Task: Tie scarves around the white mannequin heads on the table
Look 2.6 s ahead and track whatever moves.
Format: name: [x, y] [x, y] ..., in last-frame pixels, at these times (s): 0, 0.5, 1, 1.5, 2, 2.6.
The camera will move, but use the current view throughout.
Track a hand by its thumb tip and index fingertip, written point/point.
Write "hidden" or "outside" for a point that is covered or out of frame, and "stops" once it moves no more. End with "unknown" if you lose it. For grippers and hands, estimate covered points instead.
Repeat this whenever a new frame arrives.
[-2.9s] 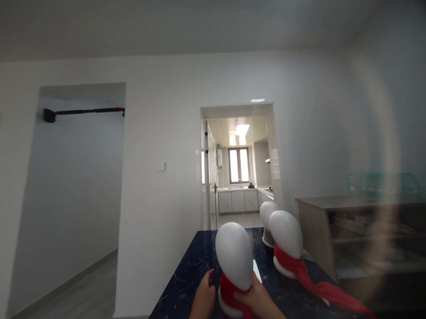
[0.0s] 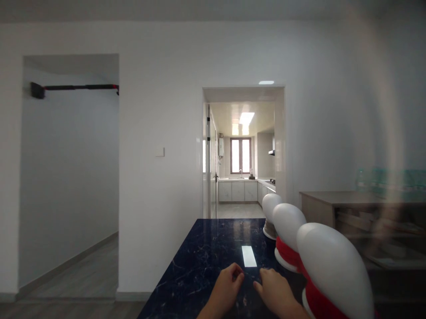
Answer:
left hand: [242, 279]/[244, 281] [242, 297]/[244, 297] [239, 298]/[242, 298] [231, 273]/[235, 275] [234, 289]/[237, 291] [236, 291]/[239, 294]
right hand: [259, 283]/[261, 283] [247, 282]/[246, 288] stops

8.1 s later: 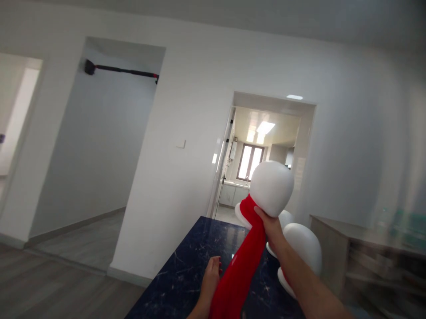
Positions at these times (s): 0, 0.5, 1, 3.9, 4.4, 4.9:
white mannequin head: [268, 193] [259, 246] [252, 253] stops
red scarf: [245, 259] [242, 287] [243, 305] [241, 289] [246, 286] [251, 296]
right hand: [255, 207]/[259, 204] [249, 260]/[260, 253] [247, 274]/[255, 260] [271, 277]/[270, 273] [270, 266]/[271, 266] [270, 264]/[270, 264]

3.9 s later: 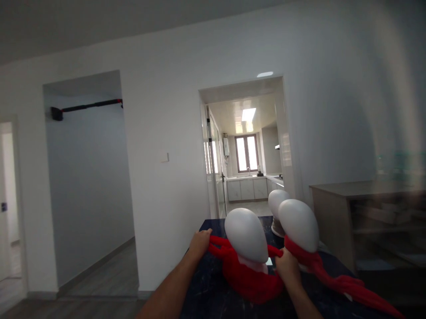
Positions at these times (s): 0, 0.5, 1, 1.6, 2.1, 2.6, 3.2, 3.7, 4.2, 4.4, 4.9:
white mannequin head: [247, 242] [247, 242] [247, 242] [247, 242] [247, 242] [247, 242] [247, 242] [247, 242] [251, 242] [243, 237] [192, 220]
red scarf: [246, 280] [249, 276] [250, 285] [270, 252] [306, 228] [253, 287] [195, 279] [220, 262] [217, 259] stops
left hand: [211, 238]/[213, 235] [223, 214]/[223, 212] [232, 191]/[233, 187] [255, 203]/[260, 202] [242, 187]/[247, 181] outside/[244, 292] [210, 246]/[210, 250] [223, 223]/[223, 223] unknown
right hand: [278, 259]/[276, 256] [275, 249]/[275, 248] [271, 248]/[273, 248] [278, 242]/[278, 245] [322, 234]/[325, 241] [269, 228]/[268, 234] [275, 227]/[275, 228] [283, 249]/[283, 247] [262, 258]/[258, 250] [260, 263]/[255, 250] [262, 296]/[250, 272]

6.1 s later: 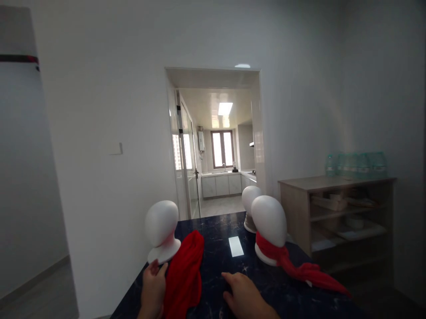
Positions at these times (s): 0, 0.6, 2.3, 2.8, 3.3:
white mannequin head: [269, 227] [269, 229] [225, 259] [226, 260] hidden
light red scarf: [291, 267] [288, 264] outside [212, 303] outside
left hand: [168, 261]/[165, 260] [202, 285]/[202, 289] [227, 311]/[230, 295] [185, 286]/[188, 280] [200, 309]/[208, 280]
right hand: [227, 294]/[220, 275] [284, 251]/[282, 242] unknown

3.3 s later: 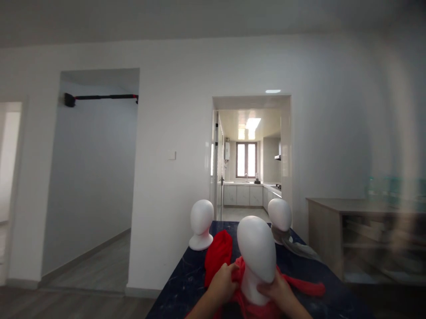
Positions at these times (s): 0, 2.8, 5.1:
white mannequin head: hidden [221, 256] [187, 250]
light red scarf: [245, 292] [220, 263] [220, 263]
left hand: [233, 288]/[238, 268] [232, 293]/[221, 264] unknown

